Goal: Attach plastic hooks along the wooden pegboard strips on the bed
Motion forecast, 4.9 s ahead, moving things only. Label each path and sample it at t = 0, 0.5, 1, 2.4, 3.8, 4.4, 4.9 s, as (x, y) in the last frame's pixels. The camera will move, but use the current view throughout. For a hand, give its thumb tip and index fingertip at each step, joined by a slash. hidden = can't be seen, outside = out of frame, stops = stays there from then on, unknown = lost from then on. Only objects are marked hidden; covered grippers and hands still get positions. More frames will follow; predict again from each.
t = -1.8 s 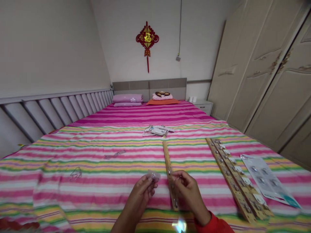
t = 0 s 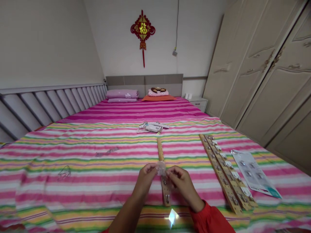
clear adhesive hook: (161, 169) (162, 157) stops
left hand: (160, 166)/(159, 167) (163, 155)/(160, 156) (162, 156)/(159, 157) (162, 157)/(159, 159) (113, 151)/(114, 153) (115, 151)/(112, 150) (116, 151)/(116, 151)
right hand: (167, 171)/(168, 176) (165, 155)/(167, 160) (164, 157)/(166, 160) (164, 157)/(166, 160) (166, 156)/(168, 161) stops

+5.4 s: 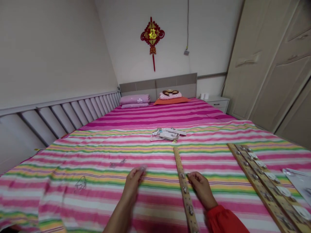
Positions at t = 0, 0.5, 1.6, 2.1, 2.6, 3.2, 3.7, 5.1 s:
clear adhesive hook: (142, 170) (167, 193) (190, 211) (187, 217) (189, 201) (182, 163) stops
left hand: (142, 168)/(143, 170) (164, 189)/(161, 191) (179, 215)/(176, 216) (181, 206)/(178, 208) (184, 191)/(182, 194) (180, 160)/(177, 161) (178, 160)/(175, 161) (176, 161)/(177, 160)
right hand: (188, 173)/(190, 179) (193, 181)/(192, 183) (198, 218)/(195, 222) (196, 220)/(195, 228) (196, 197)/(195, 197) (185, 160)/(188, 165) (182, 159)/(186, 163) (182, 160)/(181, 160)

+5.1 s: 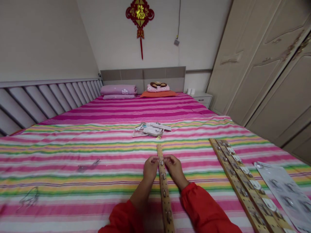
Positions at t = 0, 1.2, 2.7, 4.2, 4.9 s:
clear adhesive hook: (95, 163) (95, 163) (99, 161) (166, 227) outside
left hand: (158, 160)/(159, 159) (157, 160)/(157, 157) (99, 164)/(96, 157) outside/(154, 200) outside/(166, 212)
right hand: (164, 159)/(164, 159) (167, 158)/(165, 154) (166, 158)/(167, 162) (183, 226)/(173, 215) outside

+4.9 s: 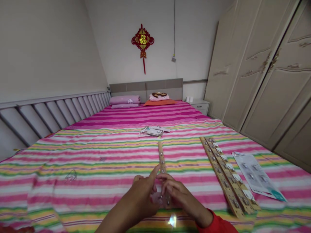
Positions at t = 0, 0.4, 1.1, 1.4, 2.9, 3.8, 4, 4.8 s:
clear adhesive hook: (159, 197) (159, 191) (165, 174) (163, 159) (161, 147) stops
left hand: (158, 201)/(161, 166) (154, 200)/(161, 163) (161, 168)/(159, 161) (162, 159)/(161, 160) (159, 148)/(159, 147) unknown
right hand: (168, 184)/(163, 194) (168, 183)/(166, 186) (168, 171)/(170, 176) (166, 159)/(167, 162) (163, 145)/(164, 148) stops

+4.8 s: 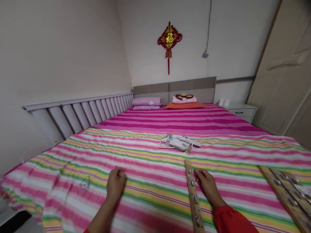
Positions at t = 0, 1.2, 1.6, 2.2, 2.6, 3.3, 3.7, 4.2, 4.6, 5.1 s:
clear adhesive hook: (121, 172) (150, 176) (194, 223) outside outside outside outside outside outside (201, 232)
left hand: (124, 173)/(123, 169) (141, 179)/(140, 179) (179, 218)/(174, 218) outside outside outside outside outside outside (198, 224)/(190, 225)
right hand: (195, 169)/(195, 172) (202, 177)/(203, 182) (212, 224)/(206, 215) outside outside outside outside outside outside outside

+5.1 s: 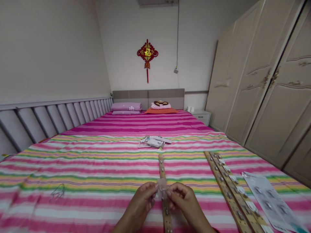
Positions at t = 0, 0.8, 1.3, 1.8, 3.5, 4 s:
clear adhesive hook: (162, 190) (162, 153) (161, 154) stops
left hand: (159, 184)/(156, 189) (161, 151)/(160, 151) (160, 154)/(159, 153) (159, 155)/(159, 155) (138, 181)/(139, 185) (143, 190)/(144, 192)
right hand: (167, 190)/(169, 195) (164, 151)/(165, 155) (164, 154)/(165, 157) unknown

